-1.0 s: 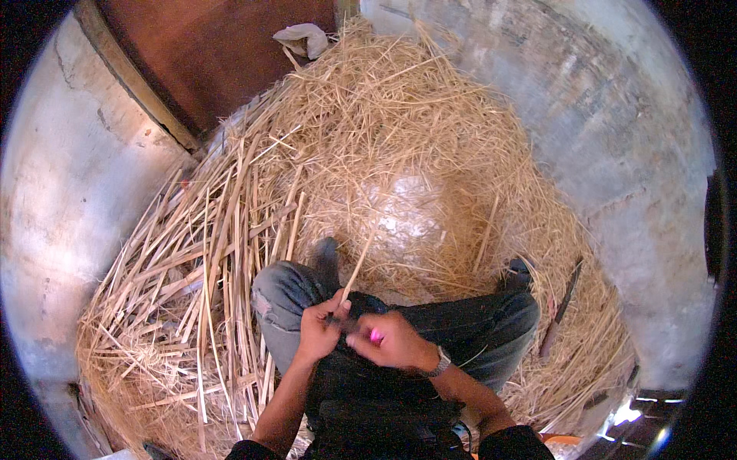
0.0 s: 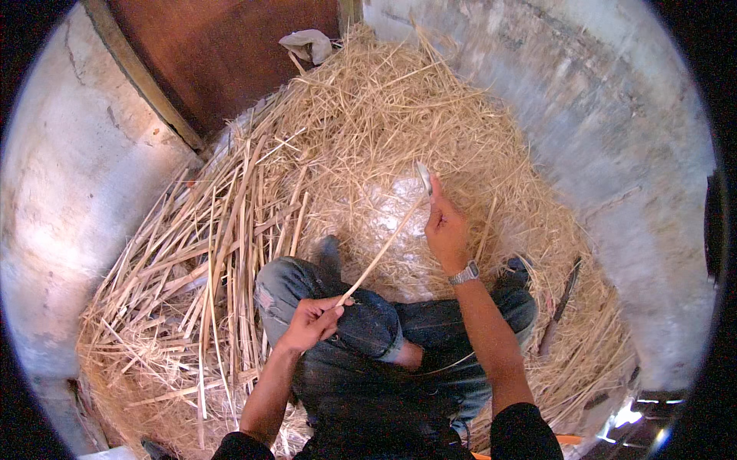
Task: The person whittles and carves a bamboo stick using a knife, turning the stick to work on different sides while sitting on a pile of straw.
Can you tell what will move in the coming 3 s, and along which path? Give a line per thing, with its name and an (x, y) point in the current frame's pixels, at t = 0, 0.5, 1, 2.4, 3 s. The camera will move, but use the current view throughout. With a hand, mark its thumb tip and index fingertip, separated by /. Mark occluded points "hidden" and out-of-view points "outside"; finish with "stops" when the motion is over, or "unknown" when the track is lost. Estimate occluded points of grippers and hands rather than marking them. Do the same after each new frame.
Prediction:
thin bamboo stick: (378, 258) (378, 257) (385, 250) (391, 249) (370, 310)
small knife with pink handle: (427, 184) (405, 209) (378, 268) (454, 193) (454, 226)
left hand: (340, 310)/(352, 301) (342, 308)/(352, 300) (346, 309)/(354, 295) (347, 307)/(357, 297) (395, 300)/(390, 298)
right hand: (437, 207)/(434, 183) (415, 238)/(411, 211) (383, 276)/(399, 278) (452, 189)/(459, 209) (441, 226)/(444, 237)

